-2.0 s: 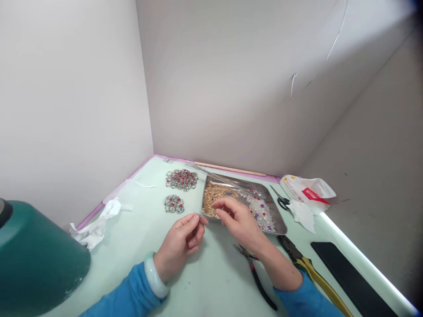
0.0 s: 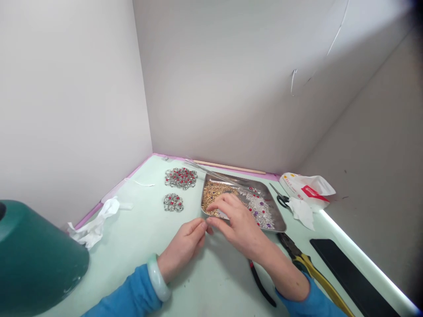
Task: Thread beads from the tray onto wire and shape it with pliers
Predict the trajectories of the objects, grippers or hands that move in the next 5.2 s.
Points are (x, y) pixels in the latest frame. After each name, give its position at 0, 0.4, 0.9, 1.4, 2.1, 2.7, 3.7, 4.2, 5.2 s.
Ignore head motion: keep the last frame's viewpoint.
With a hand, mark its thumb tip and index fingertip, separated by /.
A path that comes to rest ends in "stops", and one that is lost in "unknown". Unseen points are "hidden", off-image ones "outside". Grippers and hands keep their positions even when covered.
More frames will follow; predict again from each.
left hand: (209, 220)/(210, 234) (213, 231)/(215, 245) (208, 222)/(213, 238) (204, 216)/(218, 229) (212, 227)/(216, 237) (208, 220)/(218, 230) (211, 226)/(217, 231) (215, 229)/(216, 237) (216, 225)/(217, 232)
right hand: (212, 217)/(210, 215) (215, 219)/(216, 228) (224, 199)/(217, 215) (214, 212)/(218, 219) (210, 219)/(213, 222) (215, 210)/(220, 218) (222, 207)/(227, 213) (220, 209)/(225, 215) (215, 215)/(217, 222)

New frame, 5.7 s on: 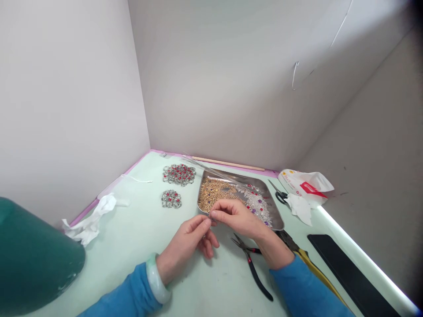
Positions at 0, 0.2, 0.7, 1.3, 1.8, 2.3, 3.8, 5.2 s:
silver beaded wire piece: (209, 217) (207, 217) (207, 216) (206, 215) (206, 217) (206, 216) (206, 229) (207, 217)

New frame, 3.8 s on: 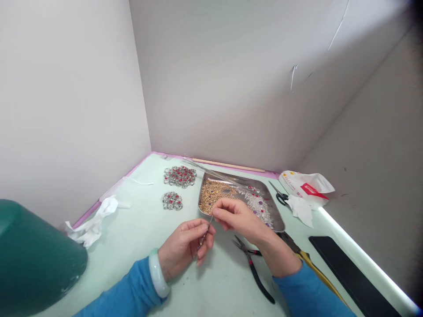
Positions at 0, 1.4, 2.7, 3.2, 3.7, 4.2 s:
silver beaded wire piece: (206, 231) (207, 219) (210, 226) (231, 244) (231, 260) (232, 255)
left hand: (210, 226)/(214, 232) (210, 222)/(211, 228) (213, 227)/(208, 231) (234, 248)/(229, 253) (238, 260)/(232, 264) (240, 264)/(231, 263)
right hand: (214, 212)/(215, 217) (212, 219)/(212, 220) (215, 230)/(214, 230) (233, 243)/(229, 237) (235, 252)/(231, 256) (238, 250)/(234, 252)

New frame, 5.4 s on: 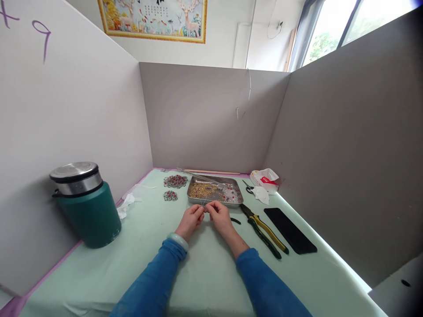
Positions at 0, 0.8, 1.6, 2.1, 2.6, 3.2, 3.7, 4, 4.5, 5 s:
left hand: (205, 207)/(205, 212) (207, 210)/(206, 214) (207, 210)/(207, 216) (208, 213)/(209, 216) (207, 213)/(207, 216) (205, 217)/(208, 219) (207, 214)/(208, 217) (208, 211)/(208, 216) (208, 210)/(208, 213) (205, 207)/(203, 212)

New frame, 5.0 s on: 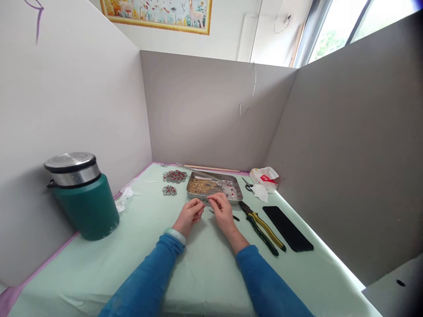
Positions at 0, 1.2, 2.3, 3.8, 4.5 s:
left hand: (205, 203)/(202, 208) (204, 201)/(207, 200) (206, 202)/(205, 210) (211, 208)/(210, 216) (211, 210)/(210, 216)
right hand: (212, 200)/(208, 199) (205, 207)/(200, 208) (209, 201)/(207, 204) stops

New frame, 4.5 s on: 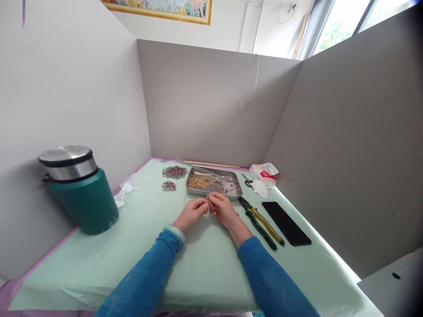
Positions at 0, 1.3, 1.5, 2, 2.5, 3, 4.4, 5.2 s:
silver beaded wire piece: (209, 204) (205, 200) (200, 199) (203, 200) (205, 205) (205, 206) (204, 197) (204, 197)
left hand: (211, 205)/(209, 211) (203, 198)/(201, 201) (200, 196)/(198, 200) (202, 199)/(201, 202) (205, 206)/(202, 209) (208, 202)/(203, 207) (203, 197)/(204, 196) (204, 197)/(204, 194)
right hand: (210, 197)/(209, 199) (208, 196)/(208, 198) (204, 200)/(202, 198) (207, 199)/(204, 195) (206, 206)/(207, 204) (205, 201)/(209, 202) (209, 201)/(203, 203) (209, 200)/(208, 198)

